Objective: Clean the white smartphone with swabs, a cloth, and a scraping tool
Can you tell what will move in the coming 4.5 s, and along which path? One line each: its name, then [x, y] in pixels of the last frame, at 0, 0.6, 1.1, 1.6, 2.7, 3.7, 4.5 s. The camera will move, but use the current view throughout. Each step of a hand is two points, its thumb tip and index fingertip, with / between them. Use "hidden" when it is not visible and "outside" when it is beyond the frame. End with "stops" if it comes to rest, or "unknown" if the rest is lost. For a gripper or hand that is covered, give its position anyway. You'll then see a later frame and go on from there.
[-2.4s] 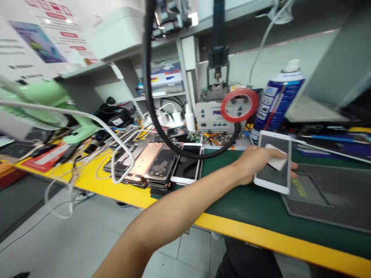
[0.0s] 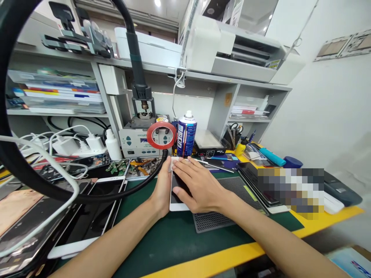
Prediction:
white smartphone: [180, 185] [176, 178] [177, 180] [179, 181] [183, 189] [183, 188] [181, 184]
small white cloth: [176, 164] [169, 191] [178, 196] [182, 184] [187, 165] [179, 175] [190, 172]
left hand: [175, 158]/[188, 161] [164, 157]/[182, 167] [169, 159]/[185, 168] [171, 158]/[183, 167] [181, 157]/[191, 164] [178, 156]/[190, 161] [176, 158]/[189, 168]
right hand: [176, 190]/[172, 168] [179, 222]/[165, 202] [193, 214]/[179, 205] [198, 201]/[182, 192] [194, 194]/[186, 171] [188, 209]/[177, 181] [196, 194]/[187, 178]

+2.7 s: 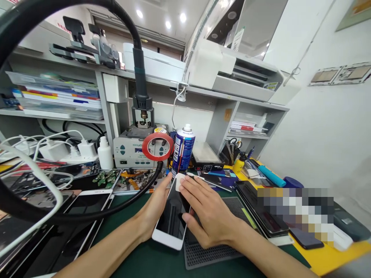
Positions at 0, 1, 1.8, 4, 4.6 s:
white smartphone: [174, 211] [175, 210] [173, 204] [172, 202] [170, 198]
small white cloth: [181, 183] [171, 194] [184, 192] [179, 211] [162, 206]
left hand: [176, 173]/[186, 181] [173, 172]/[185, 178] [170, 174]/[184, 185] [170, 175]/[182, 185] [163, 173]/[172, 190]
right hand: [187, 219]/[179, 190] [178, 239]/[169, 202] [188, 220]/[180, 199] [185, 239]/[181, 225] [168, 261]/[156, 219]

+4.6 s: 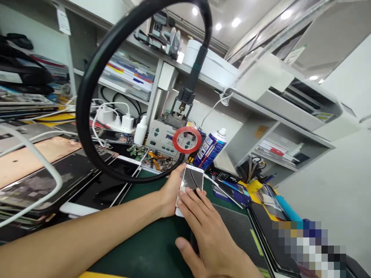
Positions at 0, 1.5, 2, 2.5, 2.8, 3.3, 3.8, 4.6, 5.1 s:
white smartphone: [190, 190] [188, 190] [189, 194] [190, 203] [188, 208] [189, 210] [189, 210] [190, 198] [191, 200]
small white cloth: [183, 193] [196, 202] [198, 189] [205, 178] [202, 178] [199, 181] [197, 181] [200, 189] [191, 189]
left hand: [188, 165]/[194, 183] [184, 165]/[196, 177] [187, 164]/[198, 180] [194, 166]/[204, 185] [199, 167]/[211, 189] [198, 168]/[207, 176] [196, 166]/[208, 181] [189, 163]/[201, 182] [194, 165]/[202, 185]
right hand: [181, 242]/[177, 202] [201, 227]/[193, 214] [201, 217]/[196, 194] [201, 209]/[201, 183] [197, 214]/[198, 184] [193, 217]/[195, 185] [192, 220]/[192, 188] [203, 216]/[197, 194] [191, 226]/[187, 195]

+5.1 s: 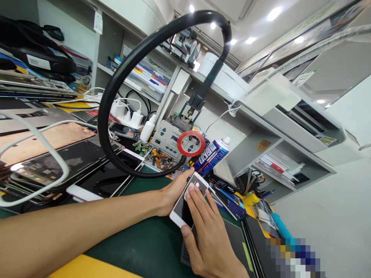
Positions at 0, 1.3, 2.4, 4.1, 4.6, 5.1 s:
white smartphone: [189, 202] [188, 197] [187, 193] hidden [194, 206] [194, 211]
small white cloth: [191, 192] [195, 204] [178, 199] [204, 197] [210, 187] [210, 187]
left hand: [196, 168]/[201, 189] [189, 164]/[197, 184] [187, 167]/[194, 189] unknown
right hand: [186, 228]/[186, 196] [199, 226]/[191, 210] [171, 243]/[171, 207] [207, 219]/[201, 202] [209, 212]/[208, 190] [214, 210]/[211, 190]

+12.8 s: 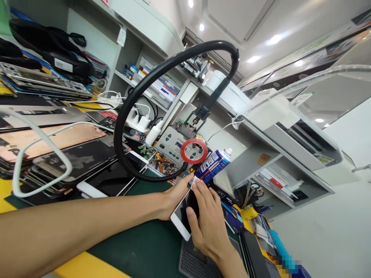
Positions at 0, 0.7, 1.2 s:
white smartphone: [188, 208] [188, 200] [189, 201]
small white cloth: [195, 183] [182, 199] [183, 205]
left hand: [196, 172]/[204, 197] [190, 170]/[191, 191] [191, 172]/[197, 194]
right hand: [190, 210]/[192, 186] [176, 238]/[177, 204] [173, 247]/[177, 210]

